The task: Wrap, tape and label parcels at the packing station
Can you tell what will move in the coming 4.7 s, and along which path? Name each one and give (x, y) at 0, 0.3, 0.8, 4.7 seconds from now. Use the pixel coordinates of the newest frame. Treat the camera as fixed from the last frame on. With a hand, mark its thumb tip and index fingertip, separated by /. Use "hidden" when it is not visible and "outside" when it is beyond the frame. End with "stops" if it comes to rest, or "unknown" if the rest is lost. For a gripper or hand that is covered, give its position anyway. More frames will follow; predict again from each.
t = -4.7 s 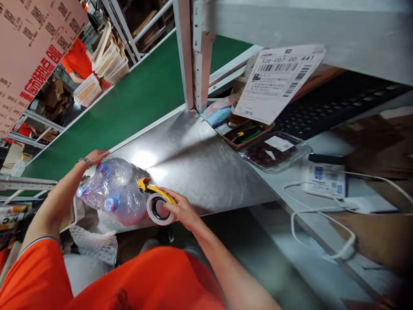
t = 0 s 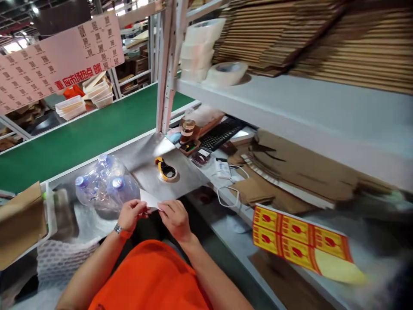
white shipping label: (150, 201) (152, 214) (195, 213) (152, 190)
left hand: (147, 200)/(146, 206) (156, 214)/(154, 220) (192, 215)/(185, 223) (136, 183)/(143, 185)
right hand: (162, 206)/(156, 206) (157, 221)/(152, 211) (189, 214)/(181, 215) (142, 199)/(144, 202)

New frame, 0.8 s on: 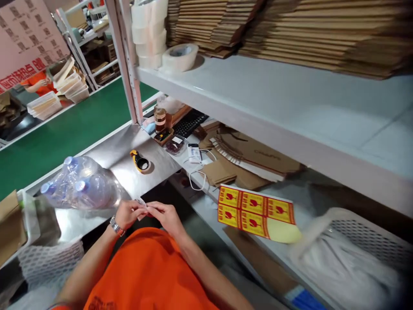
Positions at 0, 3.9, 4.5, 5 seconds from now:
plastic-wrapped pack of water bottles: (82, 185) (84, 178) stops
white shipping label: (141, 208) (122, 186) (122, 189) (122, 191)
left hand: (149, 208)/(147, 215) (108, 181)/(116, 182) (113, 191)/(115, 188) (117, 193)/(117, 188)
right hand: (147, 207)/(143, 208) (115, 196)/(117, 198) (112, 196)/(115, 197) unknown

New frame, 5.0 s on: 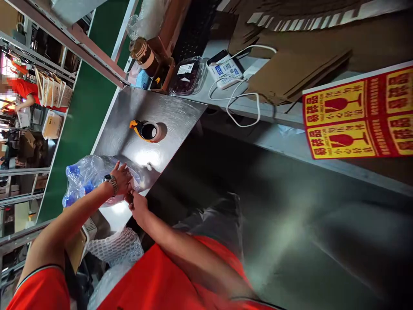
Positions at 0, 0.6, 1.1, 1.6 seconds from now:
left hand: (131, 184)/(131, 177) (130, 180)/(128, 172) (123, 167)/(124, 165) (124, 173)/(122, 170)

